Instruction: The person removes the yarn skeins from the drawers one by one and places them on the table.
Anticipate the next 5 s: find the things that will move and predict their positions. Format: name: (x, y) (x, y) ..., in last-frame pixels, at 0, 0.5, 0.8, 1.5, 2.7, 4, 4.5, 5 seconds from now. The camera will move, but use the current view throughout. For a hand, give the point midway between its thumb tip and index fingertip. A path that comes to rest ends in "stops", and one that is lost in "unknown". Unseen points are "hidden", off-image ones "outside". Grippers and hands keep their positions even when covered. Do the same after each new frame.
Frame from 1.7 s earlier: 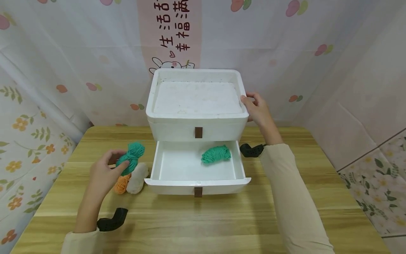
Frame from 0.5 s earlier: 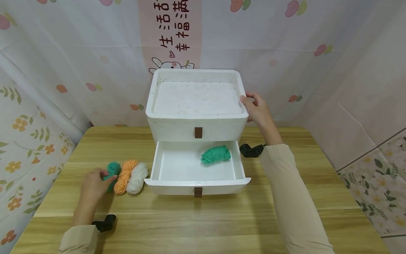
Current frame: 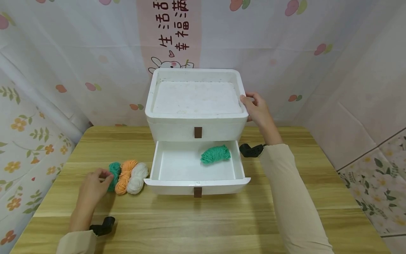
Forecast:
green yarn skein: (215, 155) (215, 155) (215, 155) (215, 155) (221, 157) (209, 149) (164, 143) (114, 144)
left hand: (112, 177) (117, 167) (130, 157) (192, 138) (223, 157) (212, 151) (167, 143) (115, 139)

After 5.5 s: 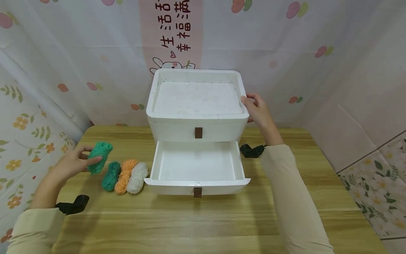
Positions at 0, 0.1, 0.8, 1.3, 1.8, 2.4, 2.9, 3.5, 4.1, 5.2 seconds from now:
green yarn skein: (99, 157) (98, 159) (98, 170) (98, 176) stops
white middle drawer with brown tab: (198, 171) (198, 171) (198, 171) (198, 171) (198, 171) (198, 171) (198, 171) (198, 171) (197, 171) (197, 162)

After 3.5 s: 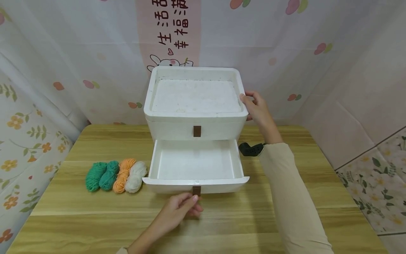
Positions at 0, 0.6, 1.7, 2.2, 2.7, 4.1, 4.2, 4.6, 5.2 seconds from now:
white middle drawer with brown tab: (196, 170) (196, 170) (196, 161) (195, 156) (195, 152) (196, 148) stops
left hand: (201, 200) (203, 200) (203, 180) (201, 170) (201, 161) (200, 160) (199, 165) stops

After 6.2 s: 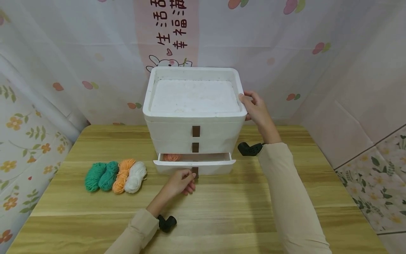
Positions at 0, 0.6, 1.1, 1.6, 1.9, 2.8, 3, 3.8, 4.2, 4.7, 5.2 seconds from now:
white bottom drawer with brown tab: (195, 164) (195, 173) (196, 178) stops
light pink yarn skein: (172, 157) (172, 157) (172, 157) (172, 157) (172, 157) (172, 157) (172, 157) (177, 167) (182, 167) (178, 161) (147, 155)
left hand: (197, 180) (198, 197) (198, 209) (197, 211) (198, 210) (188, 177) (184, 171) (183, 172) (182, 169) (177, 164) (146, 155)

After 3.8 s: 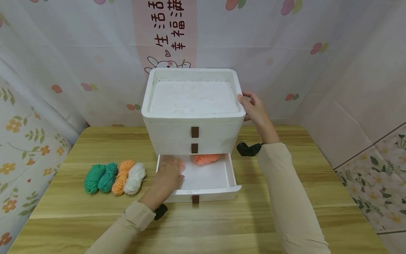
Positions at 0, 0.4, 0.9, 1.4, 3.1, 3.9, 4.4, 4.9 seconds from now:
light pink yarn skein: (175, 168) (180, 168) (176, 163) (144, 157) (80, 176) stops
left hand: (182, 173) (181, 170) (176, 165) (145, 156) (80, 169) unknown

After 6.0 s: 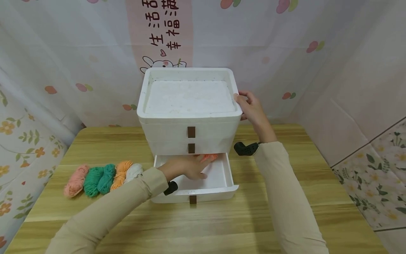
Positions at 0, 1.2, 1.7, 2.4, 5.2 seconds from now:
coral yarn skein: (207, 157) (212, 176) (209, 177) (183, 172) (61, 180)
left hand: (213, 167) (221, 171) (217, 170) (187, 166) (59, 176)

